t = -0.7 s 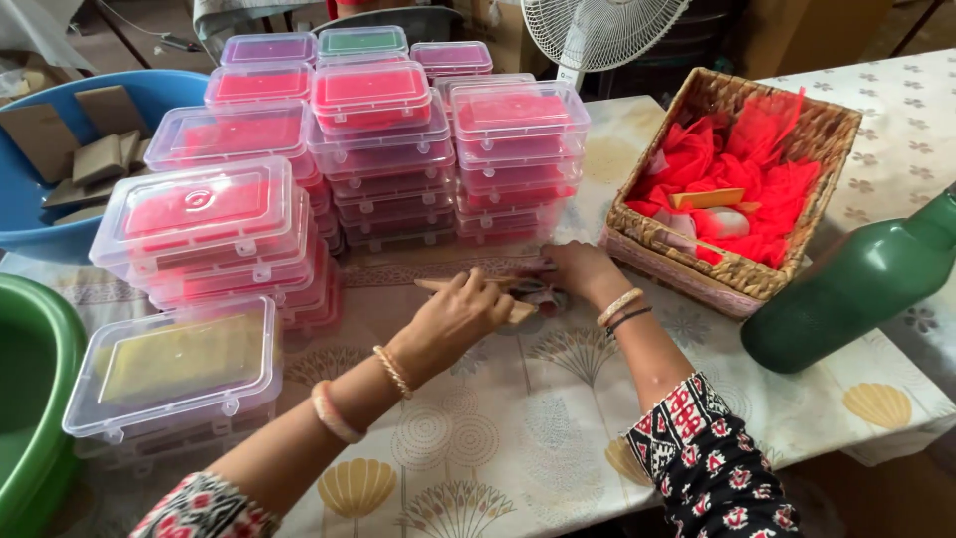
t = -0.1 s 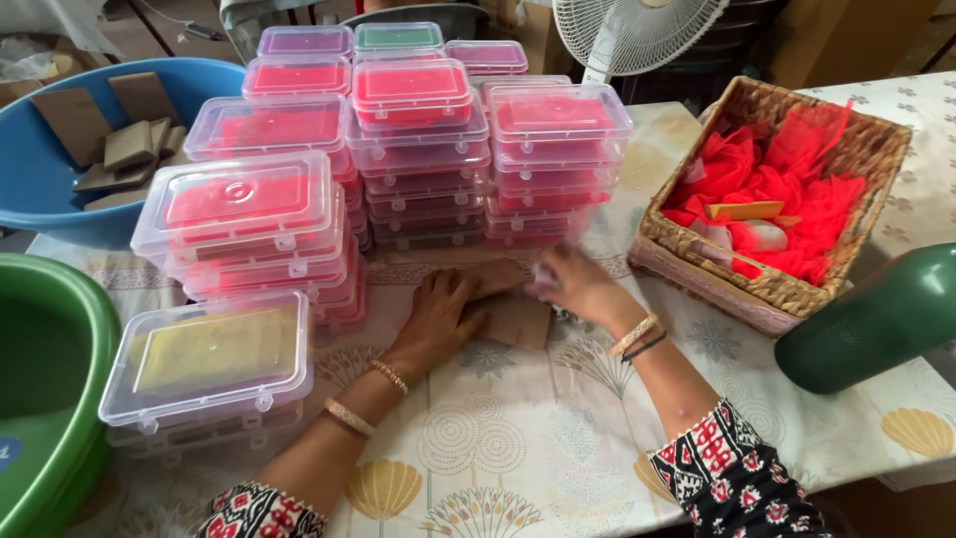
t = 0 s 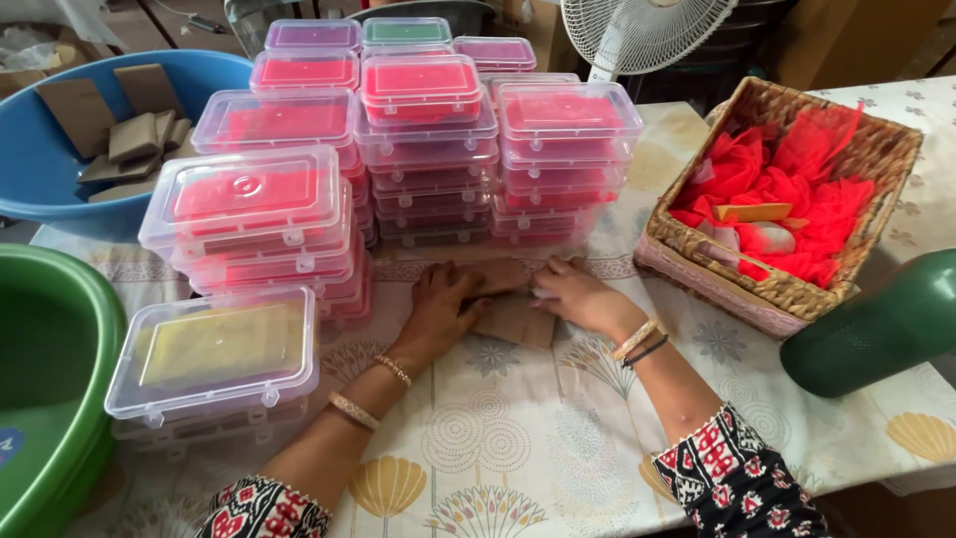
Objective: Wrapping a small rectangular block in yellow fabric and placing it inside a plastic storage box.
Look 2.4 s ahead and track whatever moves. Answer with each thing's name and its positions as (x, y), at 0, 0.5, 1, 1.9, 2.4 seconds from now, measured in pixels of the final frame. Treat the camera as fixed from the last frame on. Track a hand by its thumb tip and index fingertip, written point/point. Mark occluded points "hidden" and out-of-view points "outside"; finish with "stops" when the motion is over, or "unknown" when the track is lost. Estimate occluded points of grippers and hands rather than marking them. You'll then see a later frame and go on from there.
small white cloth: (539, 293) (511, 292) (495, 303) (508, 312) (499, 314)
left hand: (488, 305)/(481, 278) (502, 322)/(478, 266) (508, 336)/(492, 266) (512, 339)/(493, 256) (512, 341)/(494, 257)
right hand: (544, 300)/(546, 283) (516, 308)/(514, 288) (502, 318)/(491, 279) (509, 325)/(489, 302) (503, 320)/(488, 302)

